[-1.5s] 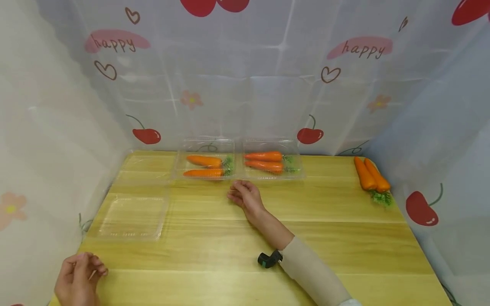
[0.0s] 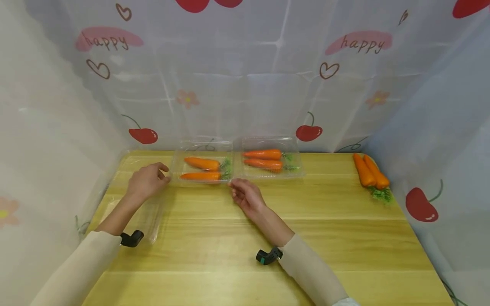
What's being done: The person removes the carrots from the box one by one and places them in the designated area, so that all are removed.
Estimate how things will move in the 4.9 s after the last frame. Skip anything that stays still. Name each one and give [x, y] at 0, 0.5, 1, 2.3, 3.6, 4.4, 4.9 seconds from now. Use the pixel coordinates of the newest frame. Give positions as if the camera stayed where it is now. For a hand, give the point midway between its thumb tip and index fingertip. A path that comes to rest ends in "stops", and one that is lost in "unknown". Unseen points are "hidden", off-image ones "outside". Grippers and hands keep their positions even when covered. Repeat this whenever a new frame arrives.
clear plastic clamshell box: [202, 165] [202, 171] [202, 176] [206, 208] [265, 215] [271, 216] [272, 221]
orange carrot with green top: [204, 164] [204, 170] [203, 175] [207, 205] [261, 211] [267, 212] [267, 216]
deep orange carrot with green top: [202, 176] [202, 183] [202, 189] [206, 221] [261, 229] [268, 230] [269, 234]
left hand: [172, 176] [171, 181] [169, 189] [170, 229] [227, 226] [235, 225] [239, 235]
right hand: [235, 181] [236, 189] [238, 193] [246, 222] [304, 226] [311, 227] [312, 231]

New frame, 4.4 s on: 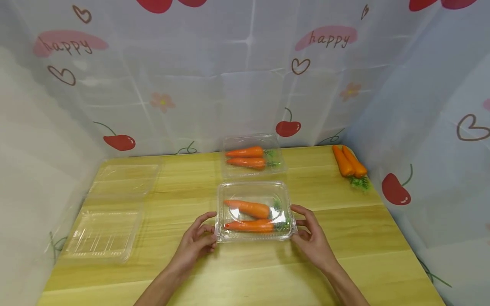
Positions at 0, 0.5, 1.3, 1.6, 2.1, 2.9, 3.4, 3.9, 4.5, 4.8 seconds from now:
orange carrot with green top: [250, 208] [249, 212] [251, 215] [251, 214] [250, 217] stops
deep orange carrot with green top: [251, 226] [252, 230] [255, 232] [254, 232] [255, 236] [251, 239] stops
left hand: [219, 224] [223, 234] [221, 238] [222, 240] [218, 241] [219, 236] [219, 237] [217, 238] [215, 227] [214, 218]
right hand: [293, 220] [294, 224] [291, 230] [291, 230] [291, 230] [289, 230] [290, 234] [295, 239] [299, 228] [301, 213]

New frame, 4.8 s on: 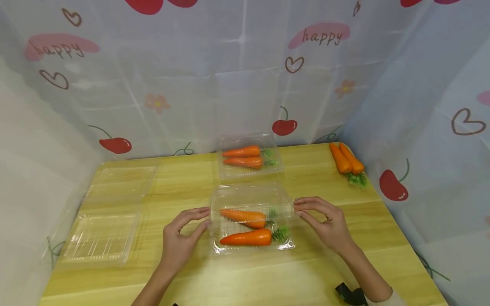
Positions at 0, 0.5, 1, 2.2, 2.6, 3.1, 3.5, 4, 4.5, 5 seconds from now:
clear plastic clamshell box: [252, 219] [250, 216] [249, 210] [249, 202] stops
left hand: [212, 219] [208, 199] [208, 179] [212, 157] [213, 157] [209, 167] [211, 187] [212, 207] [216, 216] [218, 216]
right hand: [299, 212] [296, 189] [293, 170] [282, 148] [282, 149] [285, 153] [266, 184] [254, 218] [249, 223] [248, 224]

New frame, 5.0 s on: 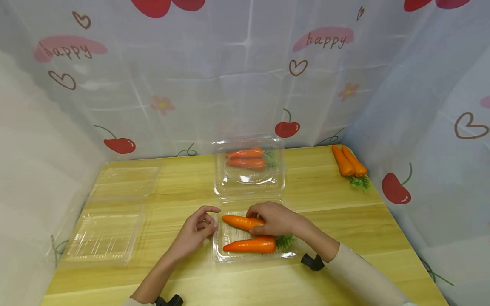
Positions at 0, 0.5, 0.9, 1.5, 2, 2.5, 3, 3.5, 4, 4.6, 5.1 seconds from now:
orange carrot with green top: [247, 224] [249, 214] [266, 200] [301, 189] [319, 176] [323, 171] [326, 164] [329, 159] [332, 158] [336, 162] [336, 162]
right hand: [251, 226] [253, 217] [269, 204] [303, 193] [320, 178] [324, 172] [329, 165] [332, 158] [330, 156] [295, 173] [261, 226]

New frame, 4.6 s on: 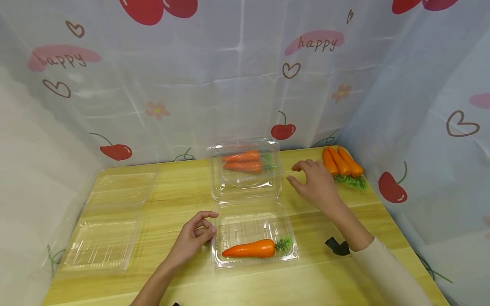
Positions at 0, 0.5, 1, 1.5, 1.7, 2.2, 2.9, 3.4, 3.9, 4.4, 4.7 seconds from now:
deep orange carrot with green top: [251, 249] [251, 249] [251, 249] [248, 245] [249, 236] [267, 206] [305, 172] [309, 170] [305, 171] [308, 167] [313, 165]
right hand: [292, 175] [259, 229] [258, 250] [255, 246] [256, 238] [273, 212] [310, 176] [314, 173] [309, 174] [311, 169] [316, 166]

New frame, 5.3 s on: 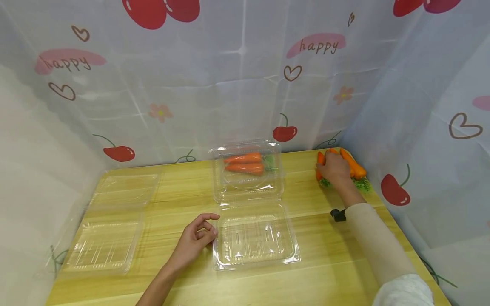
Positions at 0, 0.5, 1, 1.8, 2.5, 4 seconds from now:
clear plastic clamshell box: [252, 207] [252, 207] [252, 207] [247, 210] [229, 214] [181, 221]
left hand: [221, 224] [221, 224] [221, 225] [216, 227] [197, 236] [164, 281]
right hand: [323, 165] [317, 164] [291, 188] [282, 201] [264, 205] [218, 206]

